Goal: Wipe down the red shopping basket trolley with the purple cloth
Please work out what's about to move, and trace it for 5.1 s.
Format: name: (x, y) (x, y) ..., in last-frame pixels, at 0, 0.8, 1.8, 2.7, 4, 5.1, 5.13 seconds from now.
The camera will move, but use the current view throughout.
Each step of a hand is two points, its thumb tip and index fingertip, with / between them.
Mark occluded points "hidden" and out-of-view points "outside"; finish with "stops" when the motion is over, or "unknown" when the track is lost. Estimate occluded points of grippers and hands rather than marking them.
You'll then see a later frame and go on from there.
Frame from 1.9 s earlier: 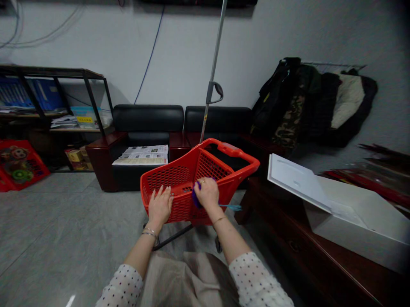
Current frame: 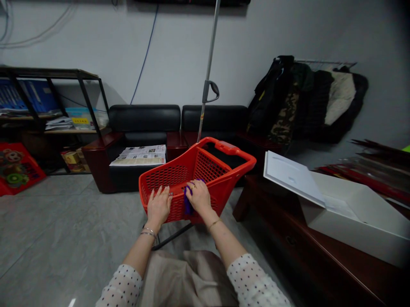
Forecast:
purple cloth: (189, 200) (204, 197) (200, 194) (214, 192) (240, 176) (199, 201) (206, 197)
right hand: (189, 187)/(188, 184) (203, 181)/(201, 179) (200, 182)/(199, 180) (212, 177)/(211, 175) (241, 161)/(239, 161) (197, 185)/(195, 184) (201, 183)/(199, 182)

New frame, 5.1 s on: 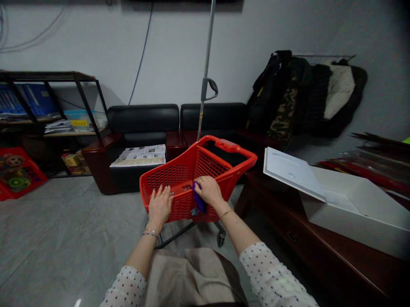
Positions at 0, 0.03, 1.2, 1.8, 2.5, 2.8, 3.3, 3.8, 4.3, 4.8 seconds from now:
red shopping basket trolley: (191, 184) (191, 184) (192, 184) (193, 184) (192, 184) (194, 186) (193, 186) (183, 182) (179, 177) (177, 173)
purple cloth: (199, 199) (205, 195) (211, 188) (204, 193) (204, 197) (202, 218) (215, 219) (214, 203) (206, 202) (202, 197)
left hand: (171, 197)/(171, 186) (171, 197)/(171, 186) (173, 197)/(172, 187) (174, 196)/(173, 188) (177, 201)/(175, 194) (189, 199)/(189, 188) (186, 204)/(182, 198) (183, 197)/(179, 188) (180, 190)/(177, 183) (180, 185)/(178, 177)
right hand: (197, 183)/(195, 182) (201, 181)/(199, 180) (209, 175)/(210, 177) (204, 178)/(204, 180) (203, 179)/(202, 181) (199, 198)/(197, 200) (206, 201)/(203, 202) (204, 188)/(202, 191) (199, 186)/(198, 190) (197, 182)/(197, 186)

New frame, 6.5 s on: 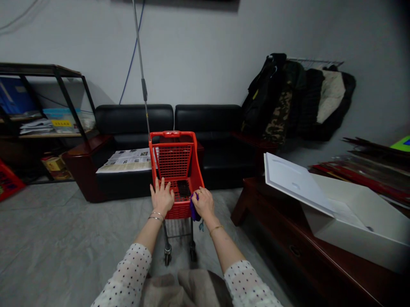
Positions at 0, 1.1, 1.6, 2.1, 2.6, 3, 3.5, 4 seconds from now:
purple cloth: (195, 209) (191, 210) (188, 209) (185, 209) (180, 210) (181, 209) (183, 210) (179, 211)
right hand: (197, 193)/(195, 194) (191, 195)/(189, 194) (188, 196)/(188, 195) (186, 198)/(186, 196) (181, 200)/(182, 194) (183, 199)/(183, 193) (186, 199)/(185, 193) (180, 201)/(180, 195)

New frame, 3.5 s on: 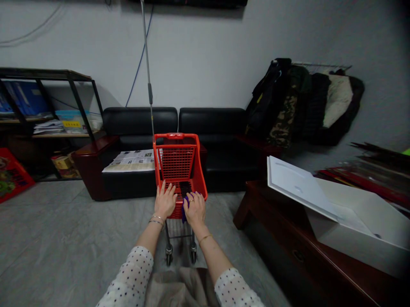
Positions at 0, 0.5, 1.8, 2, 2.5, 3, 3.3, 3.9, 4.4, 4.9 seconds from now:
red shopping basket trolley: (179, 178) (179, 178) (181, 179) (181, 180) (193, 186) (198, 191) (194, 192) (182, 198) stops
purple cloth: (185, 209) (181, 210) (184, 211) (192, 212) (221, 227) (224, 236) (231, 230) (222, 223) (219, 216) (218, 214)
left hand: (177, 194)/(176, 186) (177, 194)/(176, 186) (179, 195)/(177, 188) (185, 197)/(182, 188) (208, 201)/(202, 185) (209, 203)/(204, 189) (220, 207)/(208, 192) (183, 192)/(177, 188) (180, 190)/(176, 186) (180, 190)/(175, 183)
right hand: (188, 199)/(188, 193) (183, 201)/(182, 194) (185, 199)/(185, 195) (194, 198)/(192, 197) (222, 210)/(216, 209) (228, 209)/(224, 210) (235, 211)/(232, 211) (223, 200)/(221, 203) (220, 198)/(219, 196) (219, 197)/(218, 195)

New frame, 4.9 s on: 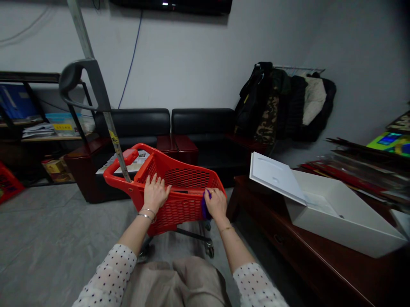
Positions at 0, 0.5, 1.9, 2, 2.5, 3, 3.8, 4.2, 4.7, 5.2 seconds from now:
red shopping basket trolley: (170, 192) (170, 191) (140, 197) (141, 196) (143, 196) (142, 195) (141, 195) (142, 195) (148, 193) (148, 194)
purple cloth: (206, 206) (191, 204) (168, 208) (169, 208) (179, 207) (171, 209) (187, 206) (190, 207) (185, 208) (172, 208)
left hand: (171, 185)/(166, 179) (170, 186)/(163, 181) (142, 193)/(140, 180) (142, 192)/(141, 180) (142, 191)/(141, 183) (140, 191)/(140, 184) (141, 191)/(142, 183) (141, 189)/(142, 183) (146, 189)/(146, 183) (146, 189)/(147, 183)
right hand: (207, 191)/(206, 189) (190, 190)/(190, 186) (168, 194)/(169, 191) (170, 194)/(171, 191) (177, 194)/(177, 191) (171, 194)/(171, 193) (184, 191)/(184, 193) (187, 192)/(186, 192) (184, 193)/(183, 193) (171, 194)/(171, 191)

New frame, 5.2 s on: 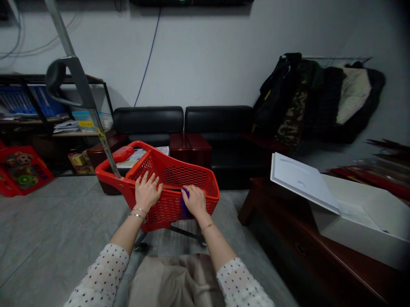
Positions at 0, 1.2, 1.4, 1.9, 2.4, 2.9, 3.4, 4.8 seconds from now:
purple cloth: (185, 204) (206, 204) (202, 202) (205, 204) (214, 205) (213, 204) (201, 203) (213, 203)
right hand: (184, 190)/(185, 187) (205, 189)/(203, 189) (198, 187)/(199, 186) (205, 188)/(204, 186) (214, 188)/(212, 188) (212, 188)/(209, 187) (203, 189)/(201, 184) (214, 189)/(216, 186)

